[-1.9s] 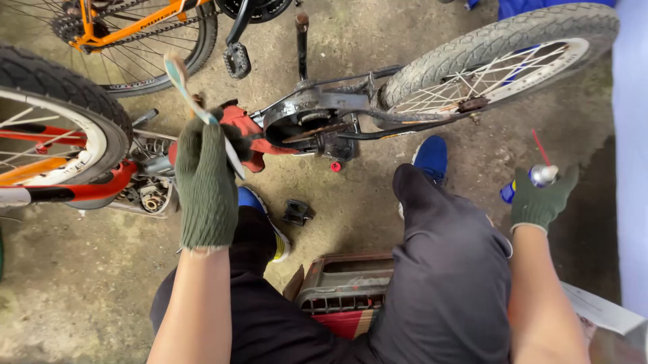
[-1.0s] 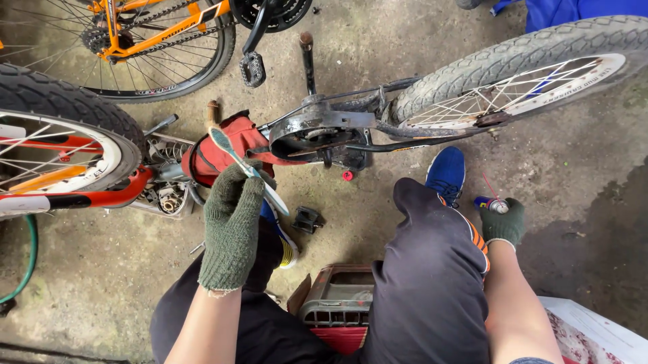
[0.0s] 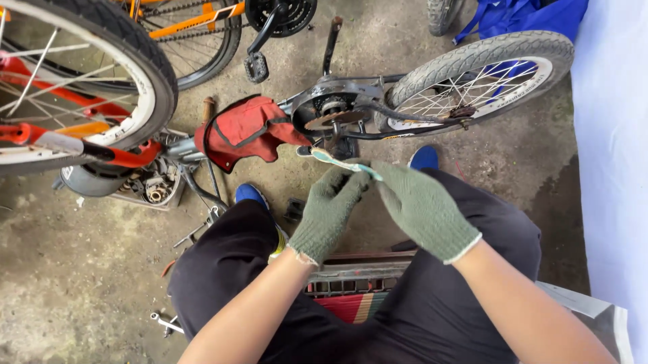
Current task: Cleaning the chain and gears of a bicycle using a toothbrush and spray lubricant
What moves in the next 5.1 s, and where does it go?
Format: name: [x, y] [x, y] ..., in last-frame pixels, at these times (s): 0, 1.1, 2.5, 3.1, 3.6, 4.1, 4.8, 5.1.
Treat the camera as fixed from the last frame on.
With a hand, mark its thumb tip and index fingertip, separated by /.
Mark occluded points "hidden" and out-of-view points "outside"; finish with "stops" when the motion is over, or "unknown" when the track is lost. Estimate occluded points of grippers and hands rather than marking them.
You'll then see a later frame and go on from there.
white and teal toothbrush: [349, 166] [362, 115] [394, 108] [396, 105] [405, 107] [397, 115] [403, 112] [403, 114]
left hand: [365, 170]/[366, 166] [260, 106]/[277, 107] [249, 93]/[254, 87] [255, 93]/[261, 87] [255, 102]/[263, 103] [251, 90]/[259, 87] [251, 93]/[262, 100] [252, 90]/[260, 89]
right hand: [384, 190]/[386, 165] [377, 122]/[379, 112] [407, 119]/[410, 112] [409, 110]/[410, 99] [416, 113]/[417, 102] [407, 118]/[399, 109] [417, 117]/[415, 105] [419, 121]/[415, 104]

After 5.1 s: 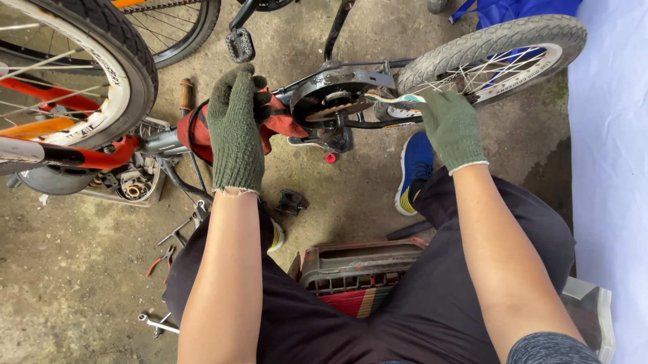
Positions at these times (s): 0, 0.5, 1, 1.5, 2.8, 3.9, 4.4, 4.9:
white and teal toothbrush: [407, 98] [400, 91] [388, 93] [386, 98] [388, 91] [408, 103] [367, 90] [355, 104]
left hand: [246, 74]/[254, 72] [253, 77]/[259, 69] [248, 78]/[254, 73] [253, 75]/[257, 66] [265, 103]/[285, 127] [284, 63]/[283, 56] [263, 49]/[268, 44] [255, 45]/[262, 36]
right hand: [424, 106]/[420, 88] [412, 95]/[416, 81] [404, 96]/[408, 88] [399, 108]/[402, 110] [400, 94]/[412, 101] [417, 108]/[416, 91] [372, 121]/[373, 98] [359, 125]/[366, 116]

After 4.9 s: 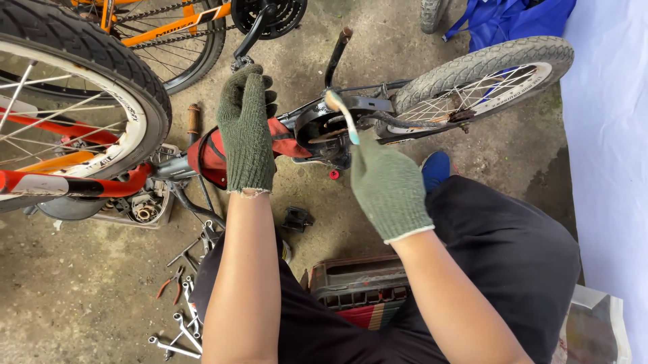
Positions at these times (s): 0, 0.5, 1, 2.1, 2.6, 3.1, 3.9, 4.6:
white and teal toothbrush: [350, 128] [343, 129] [400, 126] [362, 124] [365, 128] [377, 127] [331, 130] [356, 123]
left hand: [254, 80]/[261, 71] [264, 78]/[271, 73] [265, 83]/[272, 75] [256, 85]/[254, 70] [257, 80]/[264, 73] [249, 83]/[258, 75] [249, 81]/[256, 72] [239, 81]/[248, 72]
right hand: [354, 148]/[361, 139] [350, 148]/[350, 137] [396, 146]/[397, 139] [366, 154]/[364, 146] [370, 155]/[368, 122] [384, 154]/[383, 123] [343, 154]/[338, 126] [367, 151]/[366, 120]

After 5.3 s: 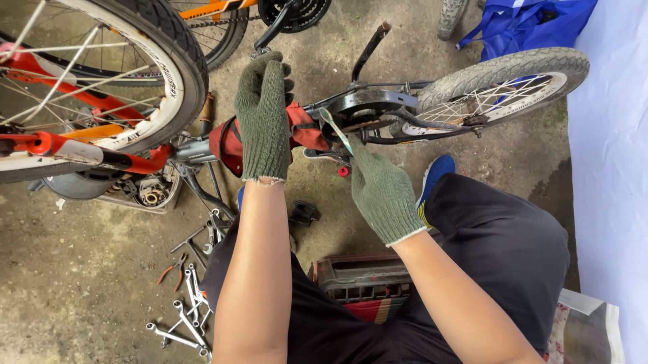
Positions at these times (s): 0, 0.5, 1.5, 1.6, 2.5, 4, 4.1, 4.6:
white and teal toothbrush: [343, 140] [420, 114] [393, 118] [420, 118] [414, 121] [434, 138] [443, 127] [424, 125]
left hand: [272, 67]/[280, 60] [278, 70]/[286, 63] [325, 43]/[324, 38] [321, 40]/[322, 37] [322, 62]/[322, 57] stops
right hand: [358, 165]/[349, 134] [422, 136]/[420, 110] [398, 131]/[394, 121] [427, 139]/[422, 124] [412, 148]/[417, 146] [424, 154]/[428, 142] [425, 151]/[429, 141] [409, 156]/[415, 155]

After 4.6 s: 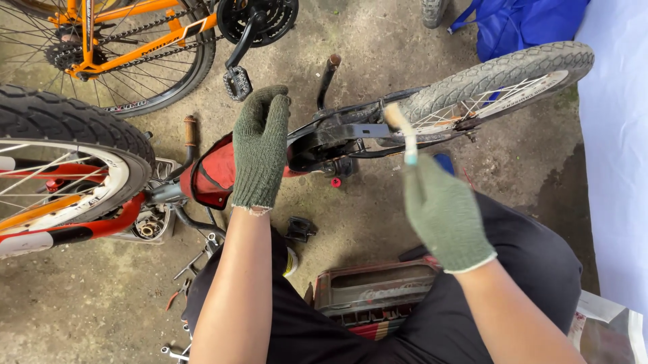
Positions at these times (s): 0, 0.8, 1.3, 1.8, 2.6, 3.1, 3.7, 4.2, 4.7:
white and teal toothbrush: [410, 145] [418, 143] [421, 137] [413, 137] [378, 142] [359, 139] [396, 156] [415, 138] [429, 115]
left hand: [280, 95]/[281, 86] [265, 89]/[266, 81] [256, 89]/[258, 79] [263, 92]/[265, 81] [260, 96]/[268, 87] [264, 94]/[272, 86] [259, 94]/[267, 85] stops
right hand: [396, 181]/[404, 178] [404, 184]/[410, 178] [404, 185]/[409, 178] [398, 185]/[401, 176] [376, 184]/[377, 175] [366, 185]/[366, 175] [410, 158]/[407, 149] [427, 140]/[424, 128] [434, 116]/[438, 106]

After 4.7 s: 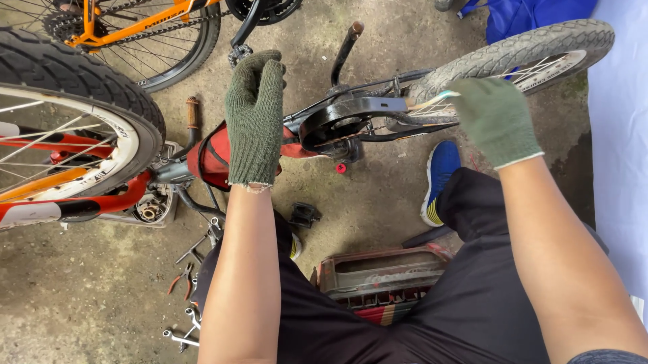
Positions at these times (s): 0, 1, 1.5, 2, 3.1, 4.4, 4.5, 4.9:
white and teal toothbrush: [439, 97] [475, 108] [398, 131] [395, 126] [394, 127] [475, 177] [456, 183] [501, 189]
left hand: [271, 67]/[280, 60] [274, 68]/[282, 59] [272, 75]/[281, 66] [275, 75]/[284, 69] [273, 79]/[281, 72] [381, 208]/[383, 195] [360, 218]/[363, 199] [366, 203]/[364, 195]
right hand: [445, 98]/[449, 88] [488, 117]/[484, 104] [409, 129]/[409, 121] [406, 122]/[407, 118] [405, 122]/[405, 116] [461, 193]/[468, 192] [451, 193]/[454, 192] [494, 196]/[493, 196]

